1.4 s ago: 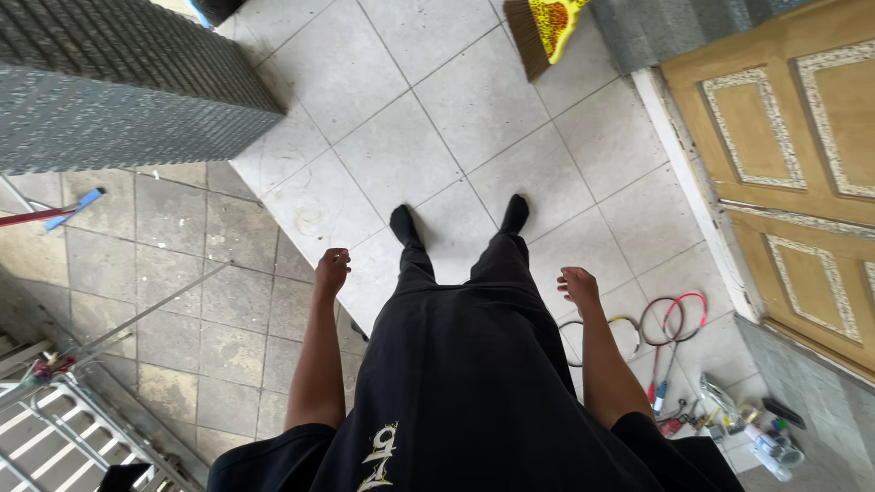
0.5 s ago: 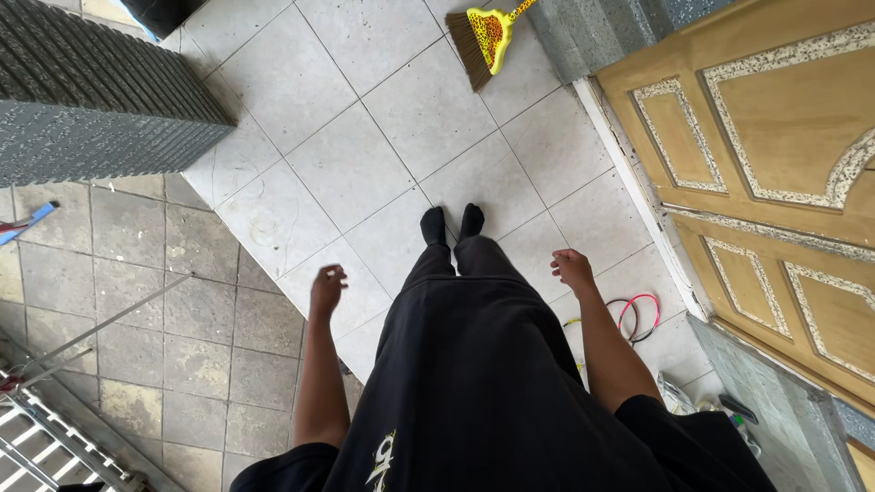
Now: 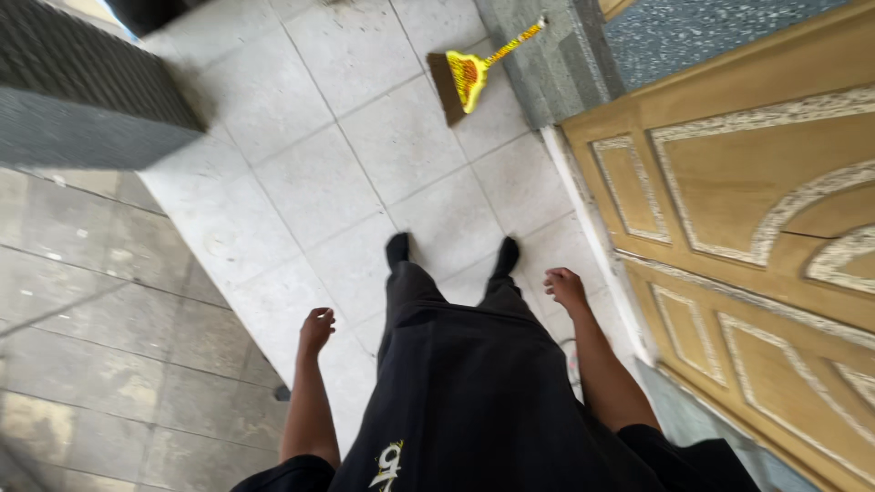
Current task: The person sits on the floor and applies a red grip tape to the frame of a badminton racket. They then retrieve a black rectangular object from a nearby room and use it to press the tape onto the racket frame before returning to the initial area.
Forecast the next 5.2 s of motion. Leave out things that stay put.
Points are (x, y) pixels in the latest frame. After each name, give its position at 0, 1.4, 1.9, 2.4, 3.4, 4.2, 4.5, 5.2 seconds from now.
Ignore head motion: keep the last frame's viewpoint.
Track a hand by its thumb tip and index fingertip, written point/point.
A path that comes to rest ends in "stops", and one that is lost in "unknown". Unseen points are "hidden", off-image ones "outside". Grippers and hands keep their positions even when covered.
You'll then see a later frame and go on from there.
left hand: (334, 307)/(329, 308) (340, 288)/(338, 286) (194, 266)/(186, 214) (337, 293)/(381, 201) (502, 370)/(527, 326) (502, 380)/(529, 364) (504, 369)/(490, 349) (554, 402)/(546, 384)
right hand: (547, 276)/(546, 273) (533, 295)/(531, 293) (586, 302)/(608, 239) (359, 373)/(367, 269) (506, 450)/(516, 387) (630, 441)/(639, 420) (625, 411)/(634, 401) (610, 423)/(605, 414)

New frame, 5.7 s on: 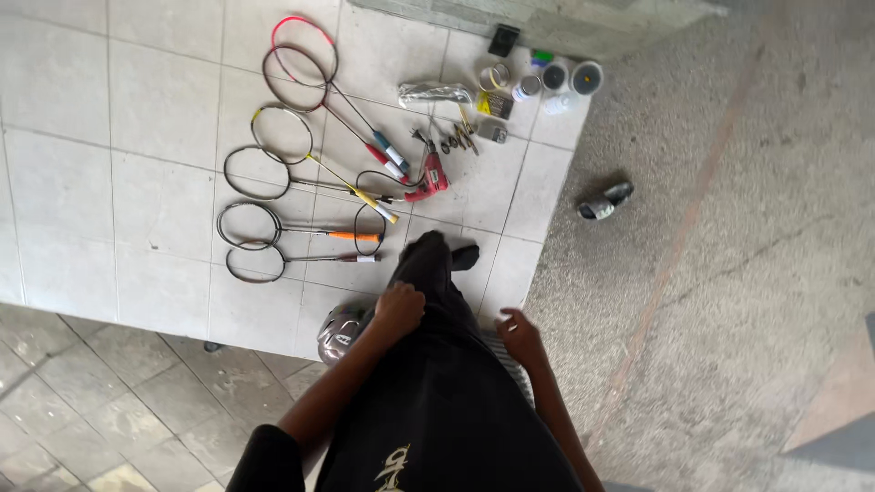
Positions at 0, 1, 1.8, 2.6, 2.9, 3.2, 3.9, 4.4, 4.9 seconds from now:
pink and black badminton racket with blue grip: (342, 96) (342, 96) (342, 96) (342, 96) (342, 96) (342, 96) (342, 96) (342, 96) (509, 250)
left hand: (423, 315)/(416, 307) (473, 404)/(461, 407) outside outside outside outside (509, 368)/(500, 362) stops
right hand: (496, 321)/(501, 311) (496, 365)/(498, 366) outside/(609, 479) outside outside (592, 491)/(598, 484) (532, 364)/(541, 356) (493, 311)/(504, 304) (500, 322)/(511, 314)

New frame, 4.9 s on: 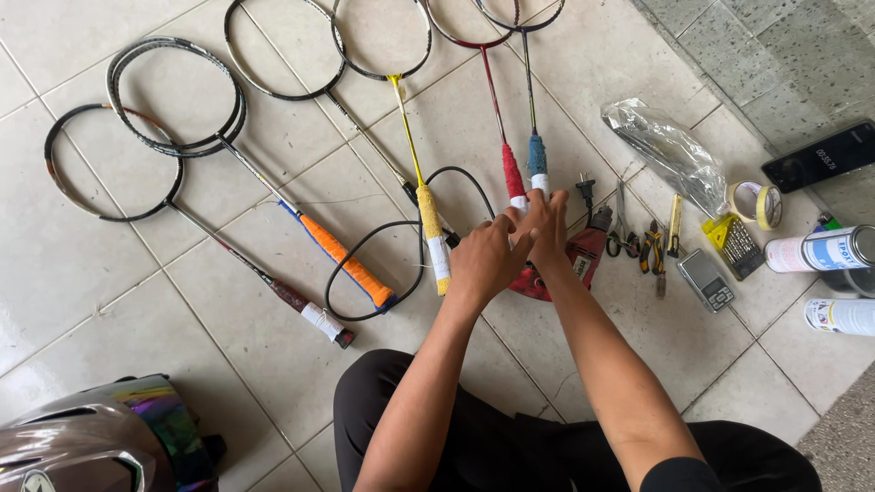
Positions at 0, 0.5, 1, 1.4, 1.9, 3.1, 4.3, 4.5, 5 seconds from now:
pink and black badminton racket with blue grip: (528, 71) (588, 135) (636, 152) (682, 150) (660, 160) (671, 342) (686, 380) (671, 380) (678, 377)
red badminton racket with red grip: (492, 87) (553, 158) (579, 164) (635, 130) (685, 225) stops
left hand: (530, 236)/(511, 234) (557, 239)/(533, 232) (609, 246)/(579, 218) (662, 194)/(629, 181) (633, 195)/(622, 209) (650, 359)/(654, 303) (614, 355)/(627, 344) (619, 363)/(621, 345) (595, 345)/(601, 338)
right hand: (514, 212)/(530, 203) (583, 314)/(600, 298) (692, 333)/(688, 312) (735, 343)/(749, 307) (791, 370)/(800, 335) (660, 350)/(663, 359) (630, 365)/(633, 365) (617, 362)/(614, 361) (648, 343)/(636, 337)

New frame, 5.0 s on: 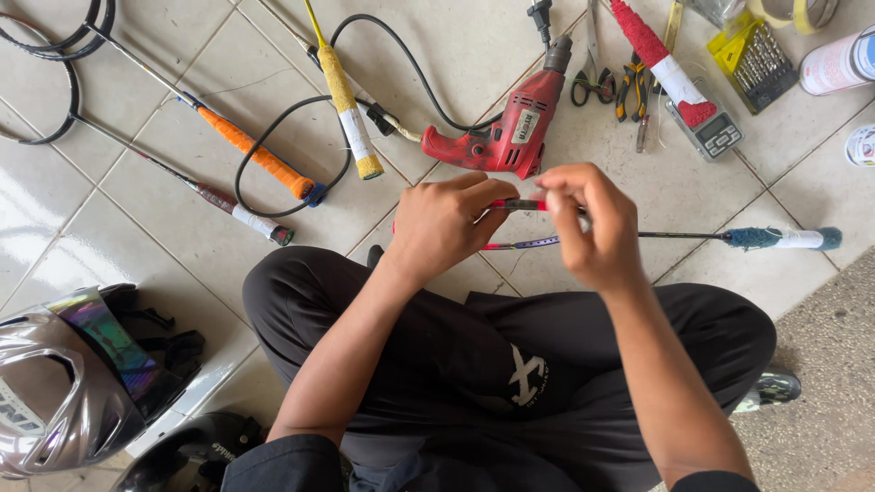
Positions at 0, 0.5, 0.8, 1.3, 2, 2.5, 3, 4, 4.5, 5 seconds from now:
pink and black badminton racket with blue grip: (643, 235) (653, 233) (636, 230) (614, 229) (604, 227) (630, 219) (639, 217) (613, 216) stops
left hand: (504, 205)/(510, 196) (502, 193)/(508, 170) (499, 212)/(497, 176) (486, 190)/(495, 185) (496, 196)/(496, 185) (501, 193)/(515, 179) (496, 187)/(506, 175) (500, 190)/(503, 181) (496, 178)/(494, 179) (494, 180)/(489, 174)
right hand: (555, 193)/(545, 188) (516, 194)/(512, 216) (513, 185)/(514, 189) (501, 200)/(501, 190) (494, 216)/(485, 214) (539, 167)/(531, 204) (513, 180)/(516, 197) (515, 170)/(514, 176) (516, 170)/(514, 176) (509, 196)/(512, 192)

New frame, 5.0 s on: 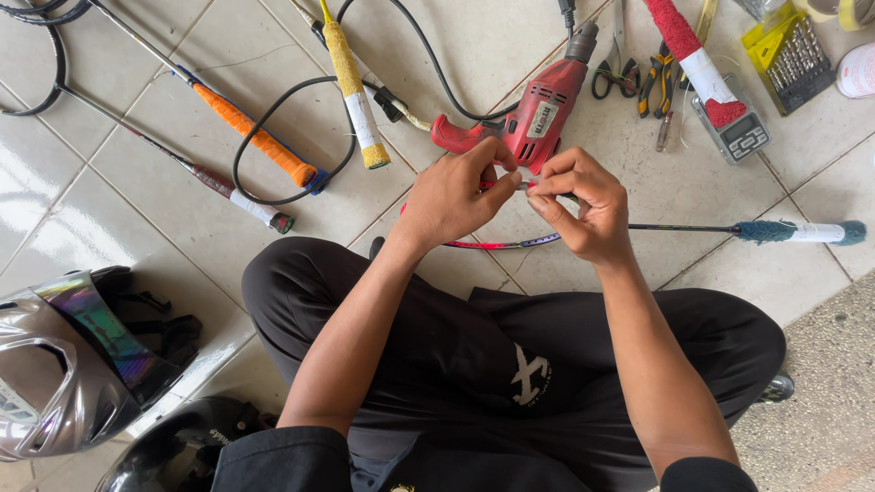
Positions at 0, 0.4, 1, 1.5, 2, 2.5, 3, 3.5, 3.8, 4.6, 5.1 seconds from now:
pink and black badminton racket with blue grip: (634, 227) (629, 226) (638, 223) (671, 217) (664, 214) (654, 214) (671, 215) (681, 217) (669, 213) (660, 214) (648, 211)
left hand: (514, 178)/(507, 171) (509, 177)/(509, 188) (514, 191)/(514, 178) (518, 187)/(531, 174) (518, 188)/(519, 177) (523, 195)/(529, 171) (417, 96)/(523, 92) (526, 183)/(542, 134) (535, 163)/(547, 148) (527, 161)/(536, 147) (523, 155)/(523, 147)
right hand: (528, 196)/(531, 192) (524, 215)/(528, 212) (532, 220)/(512, 209) (551, 160)/(548, 214) (543, 155)/(532, 160) (561, 150)/(549, 153) (569, 151)/(550, 152) (567, 155)/(554, 151) (572, 151)/(561, 142) (561, 190)/(555, 184) (534, 192)/(529, 191)

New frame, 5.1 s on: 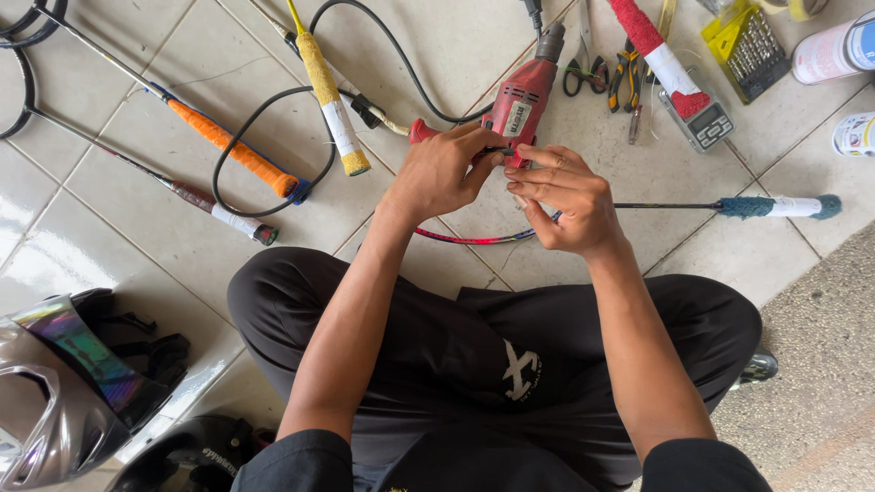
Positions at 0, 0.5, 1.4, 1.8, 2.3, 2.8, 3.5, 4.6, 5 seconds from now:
pink and black badminton racket with blue grip: (623, 205) (624, 208) (655, 222) (646, 220) (633, 218) (628, 217) (626, 215) (649, 214) (643, 219)
left hand: (501, 157)/(501, 150) (505, 163)/(497, 157) (507, 197)/(505, 183) (501, 186)/(509, 175) (502, 188)/(507, 170) (501, 185)/(502, 170) (505, 183)/(510, 171) (501, 178)/(496, 168) (495, 188)/(494, 178)
right hand: (514, 192)/(509, 191) (505, 236)/(497, 205) (513, 160)/(511, 206) (518, 152)/(516, 163) (543, 142)/(530, 152) (550, 148)/(537, 160) (540, 197)/(535, 203) (594, 160)/(557, 154) (518, 149)/(512, 206)

